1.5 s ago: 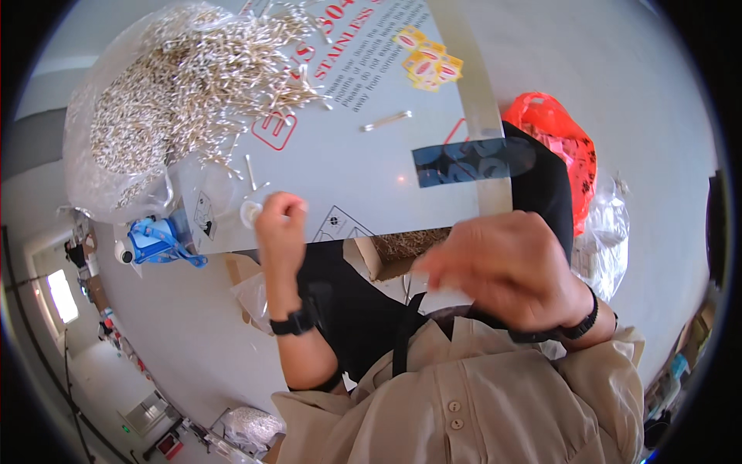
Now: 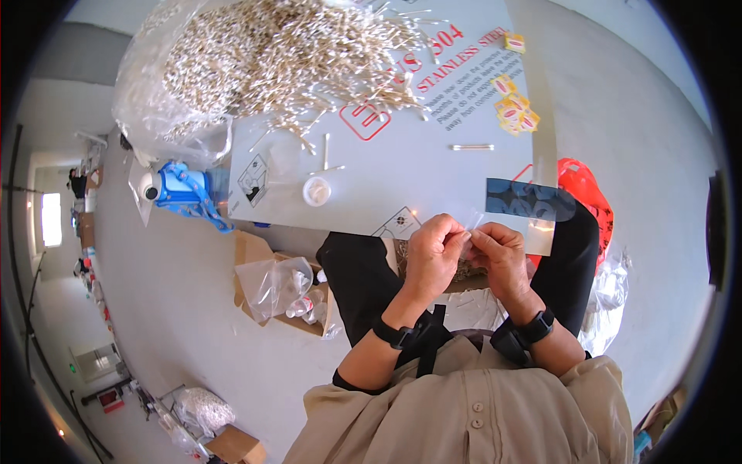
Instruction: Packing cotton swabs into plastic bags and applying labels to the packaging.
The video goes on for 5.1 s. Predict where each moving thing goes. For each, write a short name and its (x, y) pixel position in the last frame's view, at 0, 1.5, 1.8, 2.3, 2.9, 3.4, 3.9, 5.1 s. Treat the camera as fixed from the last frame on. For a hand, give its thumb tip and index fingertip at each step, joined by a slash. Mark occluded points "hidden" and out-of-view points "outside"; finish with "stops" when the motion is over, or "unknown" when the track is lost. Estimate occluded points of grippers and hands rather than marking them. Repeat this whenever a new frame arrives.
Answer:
small clear plastic bag: (473, 223) (579, 223) (584, 222) (580, 182) (571, 192) (575, 205) (559, 206) (559, 208)
left hand: (464, 234)/(456, 235) (536, 224)/(530, 228) (546, 228)/(541, 228) (559, 170)/(562, 165) (551, 180)/(559, 175) (547, 187)/(555, 185) (530, 184)/(530, 182) (394, 124)/(380, 92)
right hand: (474, 232)/(469, 238) (544, 227)/(540, 236) (557, 225)/(552, 228) (581, 203)/(576, 207) (554, 198)/(552, 202) (545, 211)/(541, 218) (521, 217)/(522, 227) (395, 113)/(394, 94)

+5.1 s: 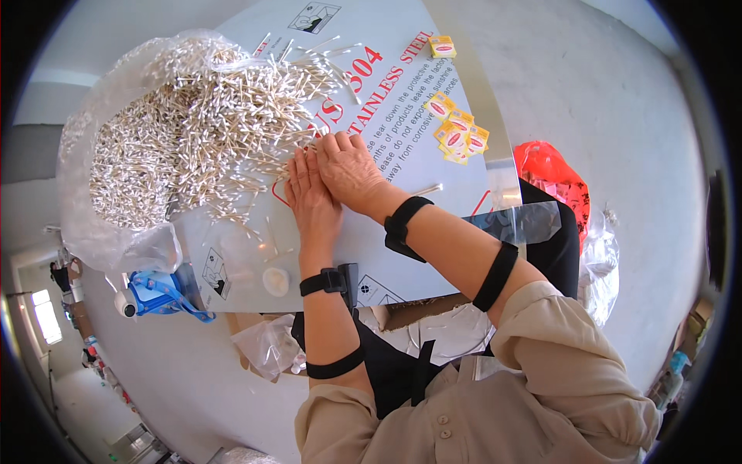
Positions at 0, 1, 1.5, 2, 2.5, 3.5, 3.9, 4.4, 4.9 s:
bunch of wooden cotton swabs: hidden (394, 226) (401, 207) (400, 213) (407, 213) (422, 240) (421, 243) (420, 244) (427, 245)
left hand: (332, 178)/(309, 149) (334, 249)/(333, 214) (381, 227)/(380, 220) (380, 244)/(378, 229) (373, 236)/(373, 232) (393, 247)/(394, 239) (369, 251)/(367, 239) (381, 251)/(383, 245) (410, 249)/(411, 244)
right hand: (329, 169)/(323, 148) (448, 230)/(433, 200) (449, 244)/(449, 245) (427, 243)/(428, 215) (443, 203)/(446, 201) (452, 260)/(454, 250) (453, 245)/(452, 231) (439, 222)/(441, 218) (442, 223)/(445, 221)

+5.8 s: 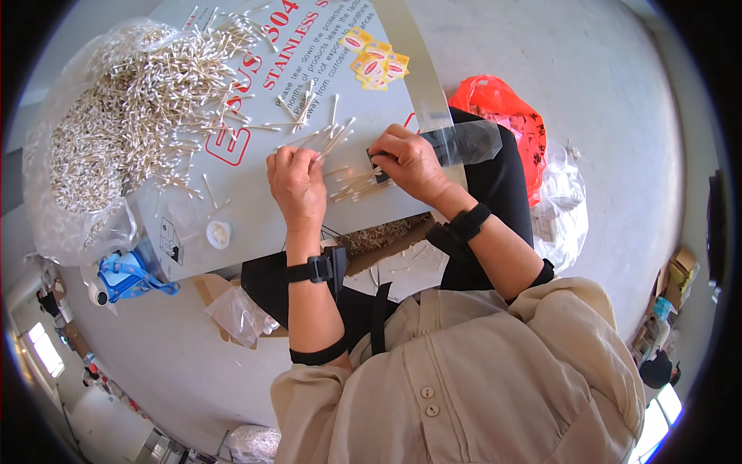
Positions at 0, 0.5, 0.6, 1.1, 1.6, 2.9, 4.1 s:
bunch of wooden cotton swabs: (356, 182) (355, 184) (354, 185) (355, 184) (356, 186) (364, 177) (370, 174)
left hand: (318, 166)/(314, 154) (308, 176)/(305, 169) (316, 171)/(313, 166) (325, 168)/(325, 164) (322, 187)/(323, 182) (341, 171)/(326, 147) (352, 171)/(348, 154)
right hand: (377, 161)/(376, 154) (378, 159)/(377, 152) (373, 166)/(371, 161) (370, 163)/(366, 159) (383, 177)/(380, 160) (383, 160)/(373, 138) (394, 142)/(382, 132)

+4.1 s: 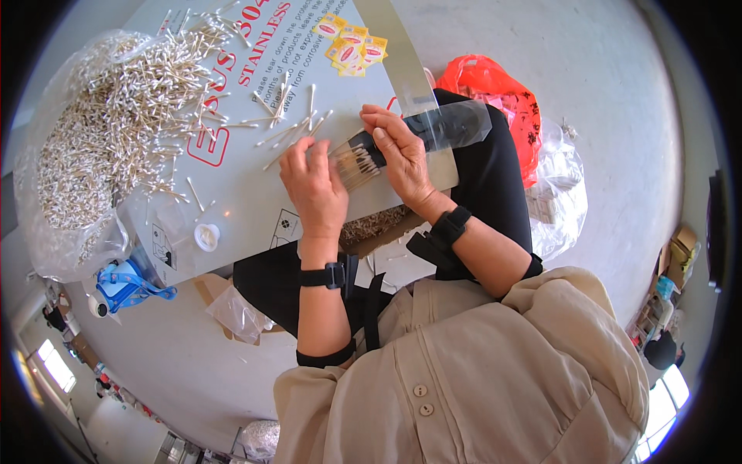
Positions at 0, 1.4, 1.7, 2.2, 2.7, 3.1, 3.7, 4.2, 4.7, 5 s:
left hand: (336, 163)/(329, 145) (372, 182)/(337, 145) (370, 181)/(335, 144) (365, 174)/(342, 135) (323, 161)/(300, 138) (306, 146)/(303, 138) (326, 157)/(309, 133) (279, 170)/(264, 156) (384, 181)/(343, 137) (382, 185)/(347, 143)
right hand: (376, 130)/(363, 119) (403, 131)/(404, 129) (433, 151)/(437, 147) (389, 147)/(390, 132) (374, 135)/(364, 113) (383, 130)/(370, 116) (371, 131)/(359, 112) (391, 127)/(377, 111) (389, 134)/(381, 119) (390, 160)/(390, 157)

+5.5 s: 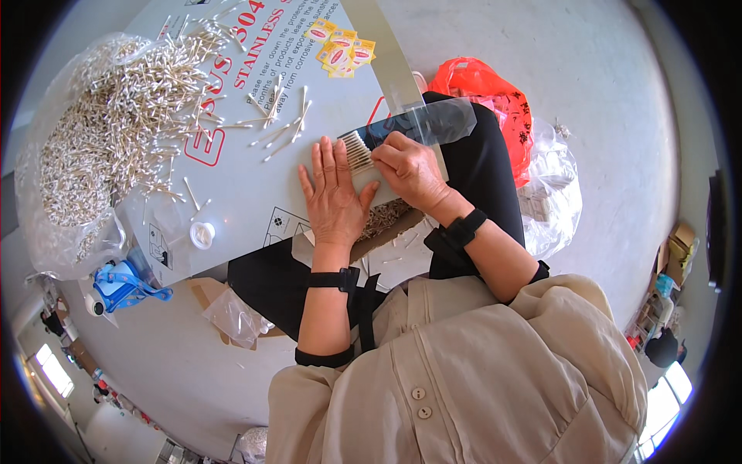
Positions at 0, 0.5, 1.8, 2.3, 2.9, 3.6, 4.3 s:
bunch of wooden cotton swabs: (350, 154) (350, 155) (351, 156) (353, 156) (352, 153) (360, 144) (396, 126)
right hand: (379, 163)/(381, 161) (378, 158)/(375, 153) (371, 154)/(367, 145) (372, 147)/(364, 131) (377, 167)/(361, 136) (409, 135)/(409, 137) (417, 125)/(426, 125)

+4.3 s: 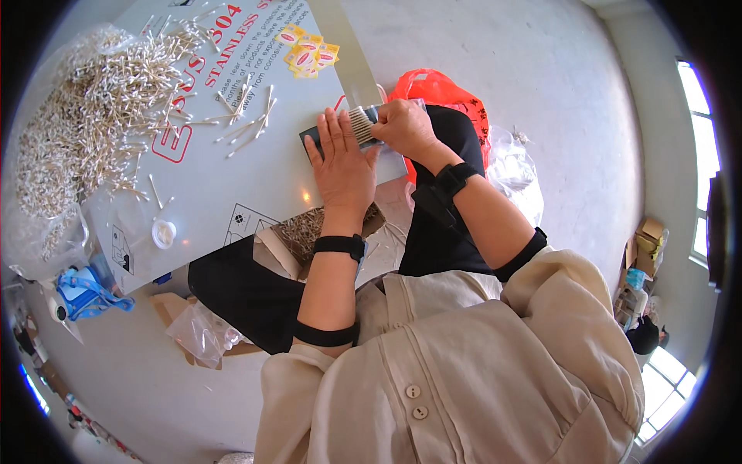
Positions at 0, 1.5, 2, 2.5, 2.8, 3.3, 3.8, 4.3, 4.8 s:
bunch of wooden cotton swabs: (356, 126) (362, 128) (371, 128) (377, 127) (376, 128) (368, 131) stops
left hand: (375, 145)/(342, 111) (344, 129)/(317, 104) (360, 121)/(333, 94) (399, 158)/(367, 113) (393, 161)/(364, 116) (381, 152)/(337, 114) (374, 158)/(328, 122) (297, 98)/(285, 81) (282, 77)/(264, 74)
right hand: (377, 126)/(385, 127) (402, 112)/(398, 120) (386, 114)/(382, 119) (387, 111)/(380, 120) (379, 120)/(375, 120) (382, 109)/(378, 118) (377, 112)/(371, 121) (388, 108)/(377, 125) (385, 114)/(375, 123)

